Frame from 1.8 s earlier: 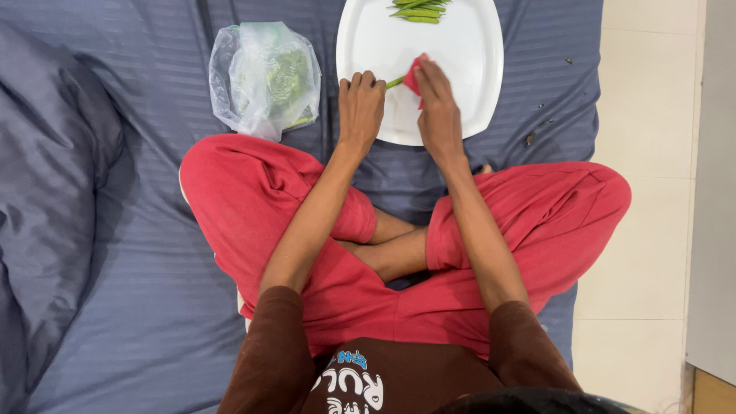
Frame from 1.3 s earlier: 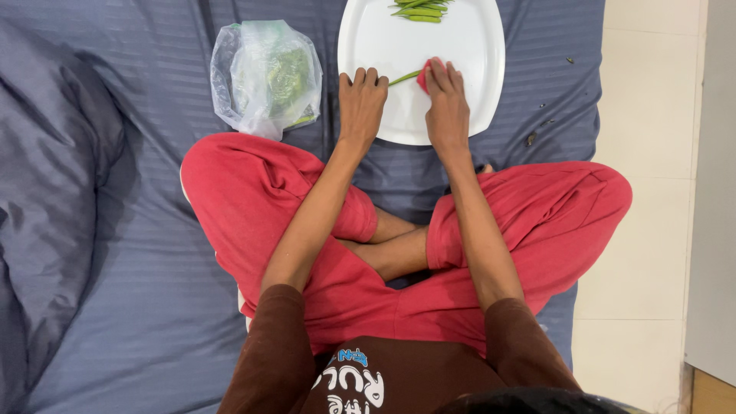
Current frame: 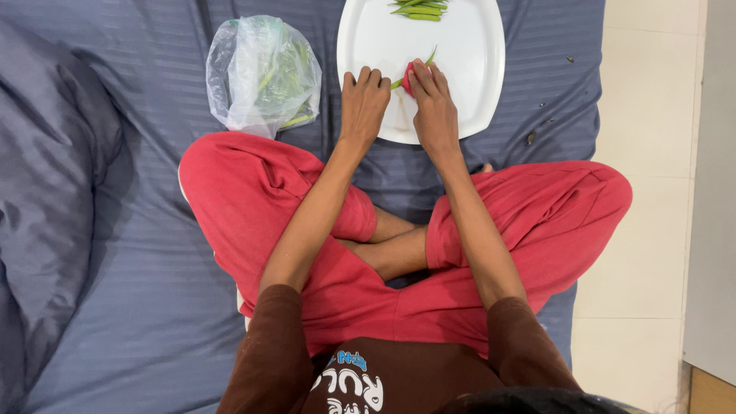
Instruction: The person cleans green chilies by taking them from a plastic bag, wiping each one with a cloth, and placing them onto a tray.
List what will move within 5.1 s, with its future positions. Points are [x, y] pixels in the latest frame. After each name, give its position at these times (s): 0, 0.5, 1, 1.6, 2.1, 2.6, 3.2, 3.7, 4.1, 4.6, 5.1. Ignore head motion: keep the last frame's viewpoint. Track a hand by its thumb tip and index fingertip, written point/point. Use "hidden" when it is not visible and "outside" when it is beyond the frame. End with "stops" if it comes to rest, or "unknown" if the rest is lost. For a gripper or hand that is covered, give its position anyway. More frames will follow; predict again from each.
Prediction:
red cloth: [413, 79] [433, 71] [399, 84] [450, 72] [421, 70] [433, 75] [464, 71] [428, 75] [448, 74] [441, 76] [419, 77]
long green chili: [413, 72] [415, 75] [419, 78] [416, 77] [412, 80] [413, 80] [413, 79] [409, 79] [411, 76] [403, 91] [411, 94]
left hand: [378, 92]/[380, 92] [382, 90]/[383, 92] [382, 88]/[382, 91] [381, 91]/[379, 95] [379, 90]/[380, 93] [380, 90]/[378, 95] [379, 91]/[378, 96] [381, 87]/[379, 92] [388, 91]/[380, 98] [391, 97]/[399, 86] [386, 100]/[382, 95]
right hand: [428, 100]/[411, 70] [446, 92]/[435, 60] [416, 112]/[396, 80] [460, 96]/[456, 63] [437, 99]/[423, 64] [446, 100]/[435, 66] [469, 92]/[474, 53] [444, 99]/[431, 64] [456, 95]/[456, 58] [453, 99]/[448, 61] [436, 103]/[423, 65]

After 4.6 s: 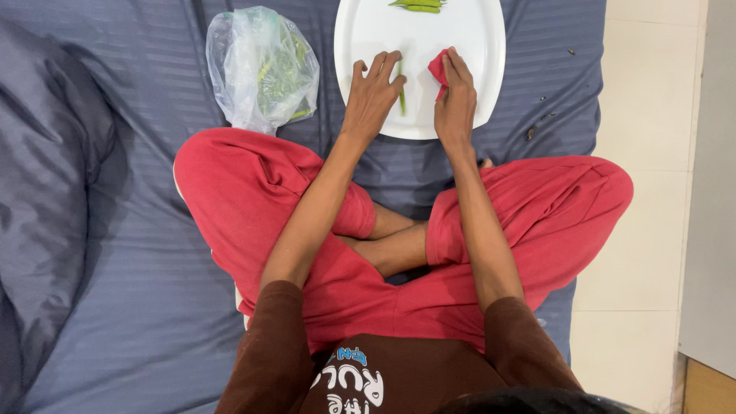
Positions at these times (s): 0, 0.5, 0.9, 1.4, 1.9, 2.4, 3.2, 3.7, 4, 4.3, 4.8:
red cloth: [440, 69] [418, 70] [400, 71] [432, 79] [432, 81] [398, 81] [411, 74] [399, 75] [431, 63] [416, 64] [434, 61]
long green chili: [401, 85] [410, 88] [415, 67] [406, 80] [407, 85] [411, 83] [407, 71] [410, 68] [409, 70] [403, 75] [408, 69]
left hand: [389, 91]/[397, 79] [385, 94]/[380, 89] [386, 74]/[384, 76] [377, 88]/[375, 88] [374, 90]/[372, 95] [381, 85]/[382, 81] [387, 77]/[382, 78] [381, 80]/[385, 79] [384, 83]/[386, 81] [381, 80]/[383, 77] [381, 78]/[381, 77]
right hand: [452, 92]/[448, 54] [436, 97]/[422, 58] [421, 103]/[398, 66] [446, 102]/[438, 67] [445, 112]/[434, 72] [412, 110]/[392, 77] [426, 103]/[411, 63] [414, 106]/[395, 70] [443, 91]/[432, 54] [431, 92]/[418, 52] [445, 85]/[438, 50]

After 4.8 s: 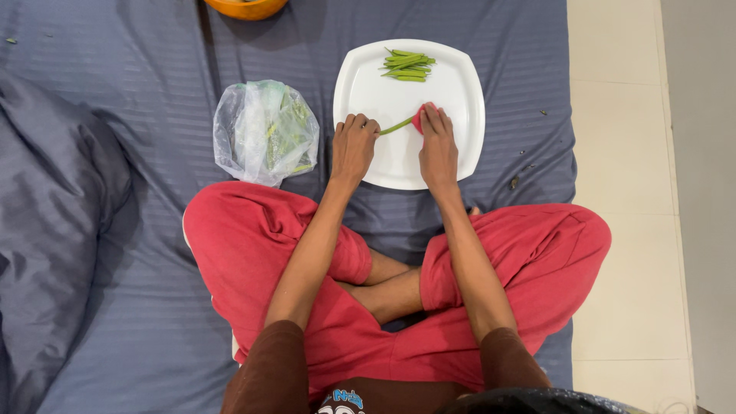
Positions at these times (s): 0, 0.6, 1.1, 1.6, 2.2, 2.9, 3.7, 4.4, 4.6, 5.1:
red cloth: [422, 118] [392, 133] [426, 120] [413, 128] [388, 132] [434, 126] [434, 125] [399, 132] [425, 127] [391, 125]
left hand: [376, 133]/[376, 132] [375, 135]/[378, 132] [379, 135]/[378, 127] [377, 134]/[376, 133] [375, 133]/[376, 133] [395, 154]/[384, 158] [390, 143]/[386, 135] [375, 139]/[372, 138] [374, 136]/[372, 135] [377, 135]/[378, 136]
right hand: [433, 138]/[424, 109] [407, 157]/[391, 128] [436, 140]/[434, 108] [427, 149]/[412, 123] [403, 160]/[382, 131] [445, 149]/[439, 119] [445, 144]/[439, 114] [417, 157]/[399, 127] [438, 150]/[428, 119] [406, 157]/[386, 128]

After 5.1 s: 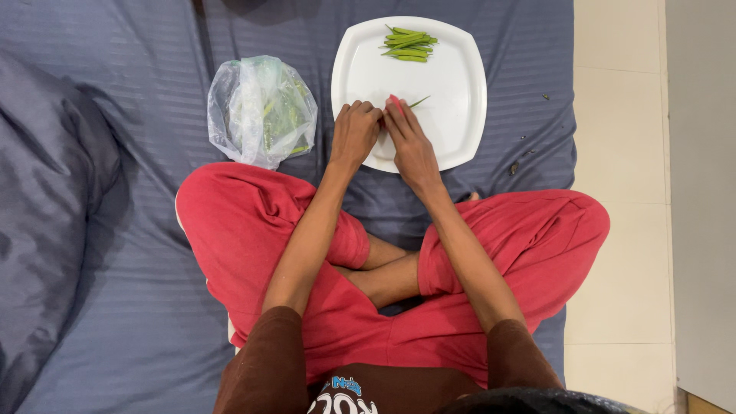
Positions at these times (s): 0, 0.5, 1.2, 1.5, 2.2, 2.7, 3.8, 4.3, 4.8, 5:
red cloth: [392, 108] [434, 105] [413, 109] [415, 107] [431, 107] [412, 110] [391, 115] [386, 111] [417, 107] [434, 99]
long green chili: [401, 110] [402, 110] [397, 114] [397, 115] [402, 111] [401, 115] [403, 109] [401, 105] [398, 112] [405, 88]
left hand: [377, 119]/[378, 120] [380, 126]/[381, 124] [376, 123]/[376, 111] [372, 118]/[380, 111] [373, 119]/[381, 109] [374, 119]/[382, 110] [371, 123]/[372, 107] [372, 117]/[370, 117] [371, 117]/[368, 119] [374, 94]/[370, 95]
right hand: [407, 142]/[387, 112] [444, 126]/[440, 92] [426, 133]/[414, 103] [428, 131]/[419, 98] [441, 126]/[436, 95] [426, 135]/[411, 104] [408, 137]/[390, 112] [404, 139]/[385, 109] [429, 127]/[419, 100] [441, 126]/[438, 91]

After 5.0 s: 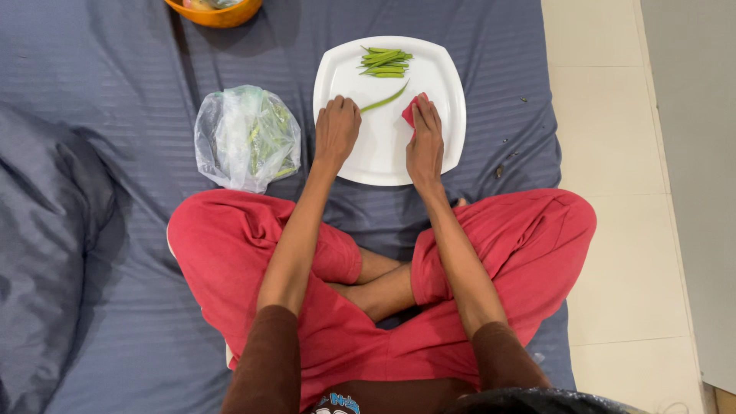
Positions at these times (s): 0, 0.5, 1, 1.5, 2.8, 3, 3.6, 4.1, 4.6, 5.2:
red cloth: [413, 110] [412, 108] [403, 114] [402, 115] [388, 126] [392, 120] [409, 116] [375, 131] [398, 120] [392, 121]
long green chili: [384, 101] [393, 59] stops
short green chili: hidden hidden hidden hidden hidden [228, 97] [378, 130] [374, 132] [377, 127] [375, 126]
left hand: [356, 109]/[352, 111] [364, 61]/[361, 49] [210, 114]/[211, 116] [278, 120]/[293, 108] [238, 130]/[240, 126] [218, 115]/[216, 101] [371, 139]/[371, 123] [361, 134]/[359, 133] stops
right hand: [422, 135]/[416, 103] [422, 136]/[415, 100] [415, 135]/[405, 107] [413, 137]/[401, 110] [385, 146]/[386, 123] [396, 142]/[391, 114] [416, 128]/[414, 104] [394, 152]/[375, 129] [413, 142]/[403, 112] [407, 142]/[396, 116]

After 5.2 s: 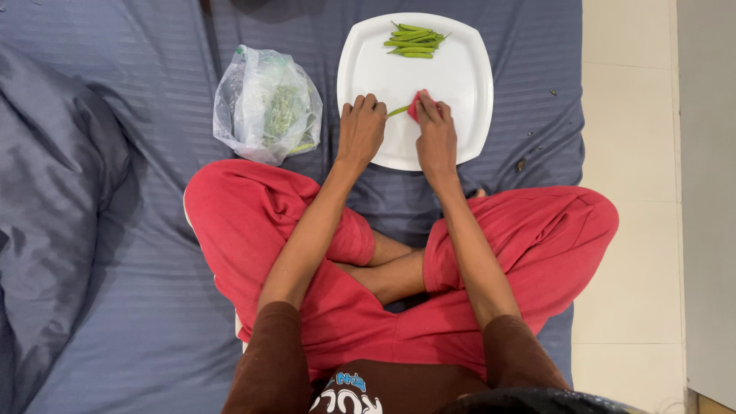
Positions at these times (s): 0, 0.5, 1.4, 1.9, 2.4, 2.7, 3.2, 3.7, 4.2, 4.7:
red cloth: [417, 107] [397, 110] [401, 110] [434, 104] [405, 110] [410, 112] [435, 108] [418, 108] [434, 107] [425, 105]
left hand: [381, 116]/[380, 114] [380, 116]/[382, 114] [377, 116]/[379, 115] [376, 118]/[378, 116] [378, 119]/[380, 117] [377, 120]/[379, 118] [387, 113]/[384, 110] [385, 116]/[383, 114] [373, 111]/[384, 98] [387, 113]/[381, 104]
right hand: [431, 130]/[422, 102] [411, 138]/[391, 112] [414, 136]/[400, 108] [445, 129]/[439, 95] [419, 138]/[408, 105] [423, 136]/[413, 105] [447, 133]/[441, 98] [429, 133]/[420, 102] [446, 135]/[441, 100] [435, 120]/[431, 90]

